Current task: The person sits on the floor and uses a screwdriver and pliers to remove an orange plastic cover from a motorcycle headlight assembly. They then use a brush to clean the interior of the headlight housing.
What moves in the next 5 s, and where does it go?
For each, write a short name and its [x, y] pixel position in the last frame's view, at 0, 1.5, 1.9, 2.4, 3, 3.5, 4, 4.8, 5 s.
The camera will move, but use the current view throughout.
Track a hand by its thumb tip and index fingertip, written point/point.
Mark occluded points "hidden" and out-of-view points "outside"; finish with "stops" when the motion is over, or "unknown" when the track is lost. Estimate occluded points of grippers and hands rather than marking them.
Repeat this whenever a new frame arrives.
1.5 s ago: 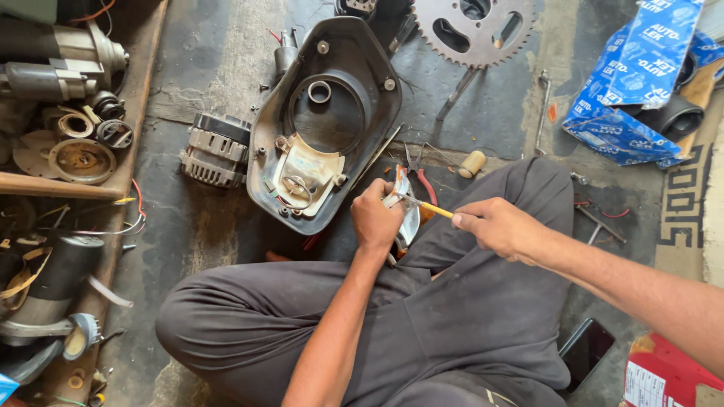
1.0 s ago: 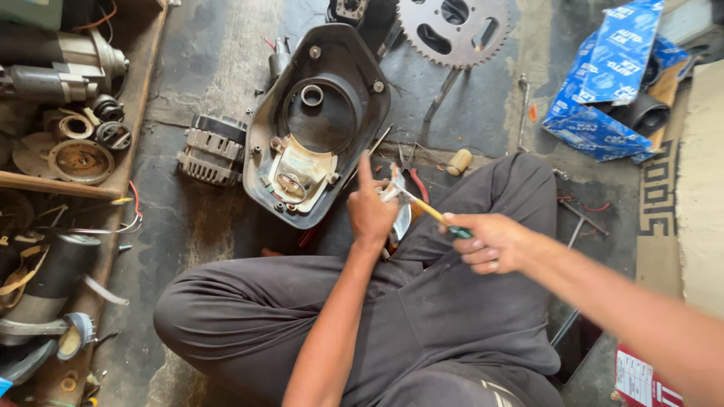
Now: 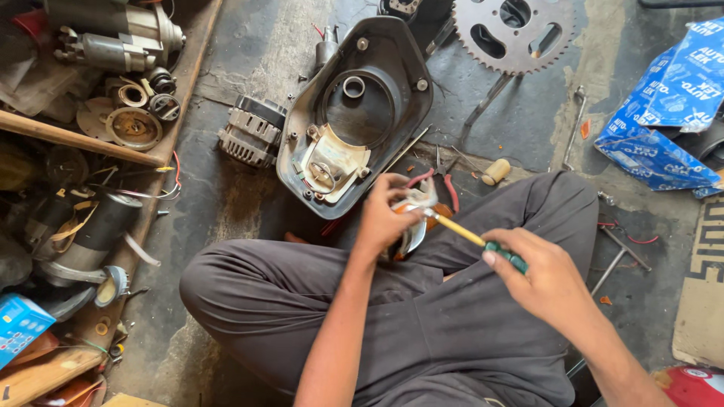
white and chrome headlight reflector with orange edges: [414, 215] [435, 212] [439, 208] [431, 205] [446, 262] [454, 266] [452, 266] [455, 247] [466, 239]
screwdriver with green handle and yellow shaft: [476, 240] [456, 197] [466, 199] [450, 191] [443, 183] [433, 195] [463, 207] [534, 235] [524, 243]
left hand: [425, 212]/[407, 179] [433, 203]/[422, 178] [438, 201]/[426, 174] [429, 188]/[412, 168] [451, 244]/[426, 225] [455, 251]/[421, 236] [454, 249]/[422, 234] [452, 234]/[428, 204] [453, 223]/[441, 205]
right hand: [489, 257]/[489, 237] [493, 221]/[490, 202] [484, 213]/[483, 205] [470, 199]/[485, 173] [502, 187]/[483, 179] [476, 174]/[468, 192] [446, 192]/[448, 215] [590, 258]/[565, 251] [591, 265]/[559, 259]

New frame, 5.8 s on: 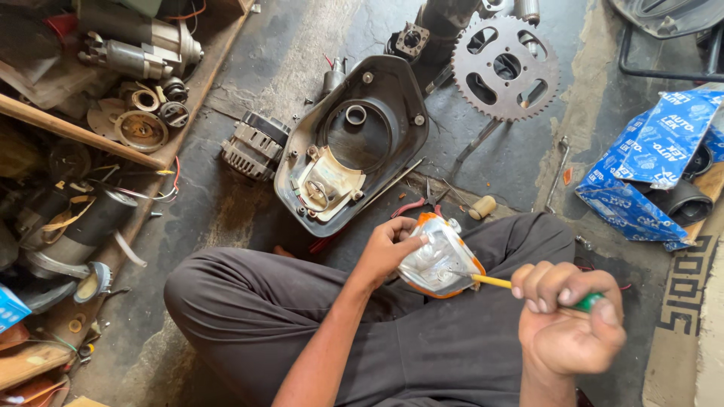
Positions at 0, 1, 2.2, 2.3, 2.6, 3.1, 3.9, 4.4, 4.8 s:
white and chrome headlight reflector with orange edges: [437, 258] [436, 274] [444, 277] [446, 269] [434, 288] [425, 287] [405, 289] [395, 289] [401, 291]
screwdriver with green handle and yellow shaft: [515, 286] [520, 267] [416, 209] [408, 212] [389, 219] stops
needle-nose pliers with pink-red handles: [430, 203] [430, 203] [430, 203] [430, 203] [431, 203] [446, 196] [536, 262] [474, 257] [472, 261]
left hand: [427, 238]/[425, 228] [435, 263]/[435, 244] [436, 239]/[431, 236] [429, 234]/[424, 229] [434, 277]/[438, 264] [413, 245]/[425, 241] [414, 248]/[426, 243] [410, 260]/[418, 253] [416, 267]/[423, 260]
right hand: [608, 308]/[567, 307] [602, 309]/[570, 310] [443, 184]/[446, 180] [429, 192]/[434, 188] [422, 204]/[433, 194] [444, 194]/[450, 185] [528, 296]/[518, 267] [483, 289]/[477, 262] [488, 294]/[486, 263]

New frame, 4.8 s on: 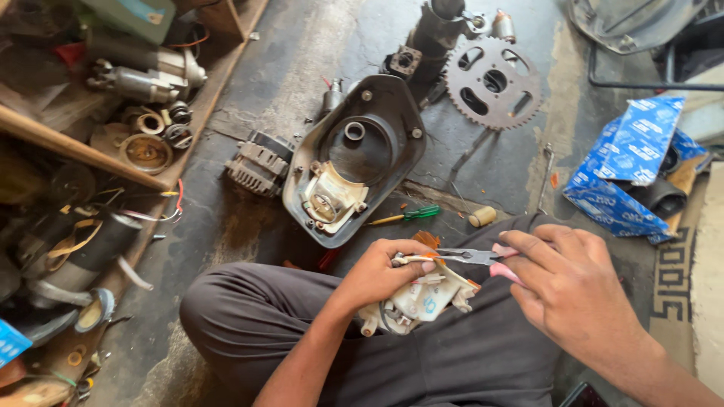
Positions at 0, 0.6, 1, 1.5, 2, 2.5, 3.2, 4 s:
white and chrome headlight reflector with orange edges: [419, 293] [428, 299] [422, 305] [426, 313] [431, 299] stops
needle-nose pliers with pink-red handles: [484, 258] [493, 276] [484, 282] [486, 294] [492, 285] [486, 290] [481, 298] [486, 302]
left hand: [432, 268]/[436, 262] [442, 276]/[446, 271] [448, 287]/[439, 277] [447, 304]/[436, 292] [443, 293]/[441, 276] [442, 292]/[437, 280] [439, 298]/[435, 280] [440, 307]/[435, 287]
right hand: [507, 285]/[502, 255] [516, 310]/[511, 276] [503, 304]/[503, 279] [506, 310]/[507, 294] [524, 303]/[510, 280] [510, 308]/[505, 284] [496, 314]/[501, 303] [518, 317]/[504, 295]

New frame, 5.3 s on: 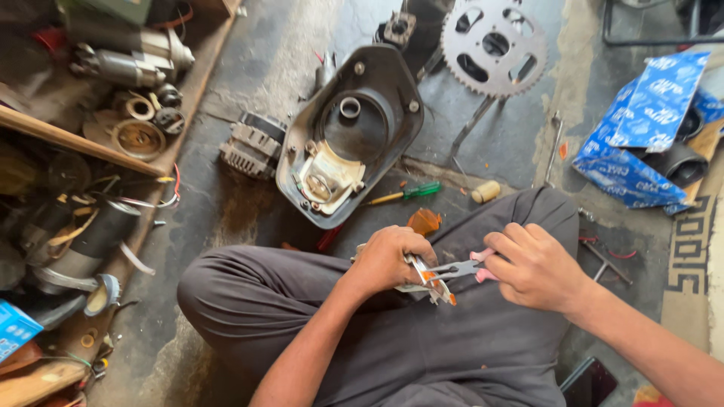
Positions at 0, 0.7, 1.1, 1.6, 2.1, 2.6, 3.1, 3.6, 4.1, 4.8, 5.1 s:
white and chrome headlight reflector with orange edges: [420, 278] [424, 269] [422, 278] [419, 276] [414, 241] [418, 249] [426, 277] [428, 284] [425, 285] [416, 267] [411, 263]
needle-nose pliers with pink-red handles: [469, 268] [470, 256] [463, 264] [462, 258] [468, 235] [475, 250] [467, 245] [463, 250] [461, 259] [509, 236] [507, 248]
left hand: [432, 285]/[426, 266] [435, 278]/[430, 261] [433, 285]/[427, 265] [432, 277]/[426, 258] [423, 243]/[412, 228] [425, 245]/[413, 228] [434, 261]/[425, 249] [442, 259]/[426, 254] [435, 267]/[422, 256] [403, 243]/[403, 231] [395, 238]/[396, 226]
right hand: [485, 276]/[484, 259] [491, 261]/[484, 244] [483, 270]/[477, 253] [479, 265]/[475, 242] [478, 234]/[485, 222] [510, 268]/[495, 259] [497, 262]/[483, 257] [473, 262]/[476, 250] [471, 275]/[473, 264] [547, 266]/[521, 249] [539, 282]/[521, 263]

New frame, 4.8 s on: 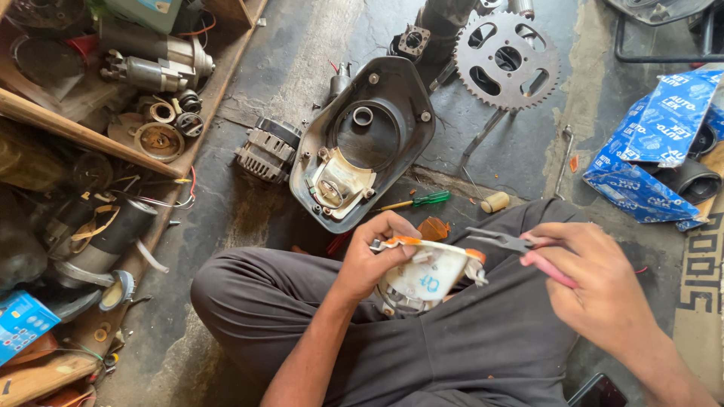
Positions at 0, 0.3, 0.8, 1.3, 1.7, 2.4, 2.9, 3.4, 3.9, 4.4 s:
white and chrome headlight reflector with orange edges: [425, 274] [420, 269] [420, 273] [414, 267] [419, 260] [397, 274] [398, 282] [398, 290] [402, 273] [405, 261]
needle-nose pliers with pink-red handles: [518, 245] [516, 258] [506, 259] [505, 256] [510, 256] [495, 276] [507, 262] [489, 294] [497, 300] [494, 281]
left hand: [413, 249]/[413, 237] [405, 244]/[407, 232] [402, 244]/[411, 235] [385, 231]/[400, 223] [394, 241]/[401, 228] [396, 248]/[404, 241] [379, 244]/[394, 241] [378, 251]/[390, 249] [389, 254]/[391, 245] [383, 255]/[390, 239]
right hand: [556, 277]/[530, 259] [547, 293]/[530, 272] [525, 282]/[518, 270] [523, 288]/[506, 268] [529, 289]/[516, 269] [517, 285]/[509, 282] [534, 303]/[513, 279] [525, 335]/[491, 309] [534, 342]/[513, 328] [513, 307]/[503, 297]

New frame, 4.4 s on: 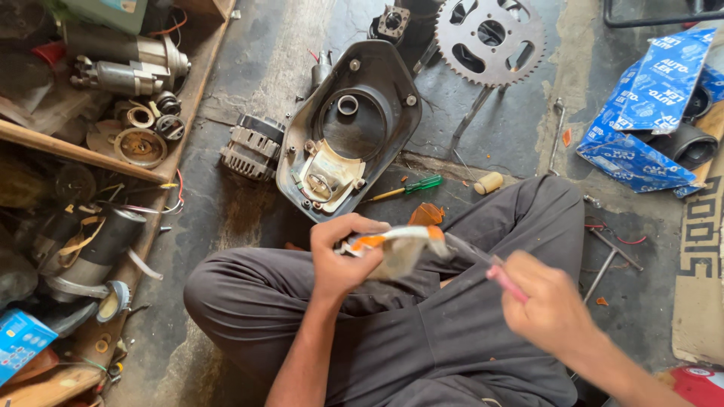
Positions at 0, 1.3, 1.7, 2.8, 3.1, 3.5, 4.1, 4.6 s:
white and chrome headlight reflector with orange edges: [397, 251] [435, 263] [451, 278] [449, 268] [444, 266] [456, 272] [453, 272] [455, 266]
needle-nose pliers with pink-red handles: [489, 263] [509, 244] [503, 261] [476, 264] [480, 253] [478, 240] [472, 246] [476, 246]
left hand: [374, 246]/[380, 229] [419, 257]/[441, 221] [453, 283]/[456, 259] [455, 265]/[445, 253] [452, 262]/[441, 245] [455, 256]/[448, 245] [455, 267]/[443, 253] [459, 261]/[451, 247]
right hand: [510, 288]/[499, 279] [493, 297]/[501, 265] [540, 300]/[519, 278] [489, 295]/[481, 274] [507, 279]/[493, 255] [496, 256]/[491, 238] [492, 263]/[484, 246] [489, 259]/[489, 246]

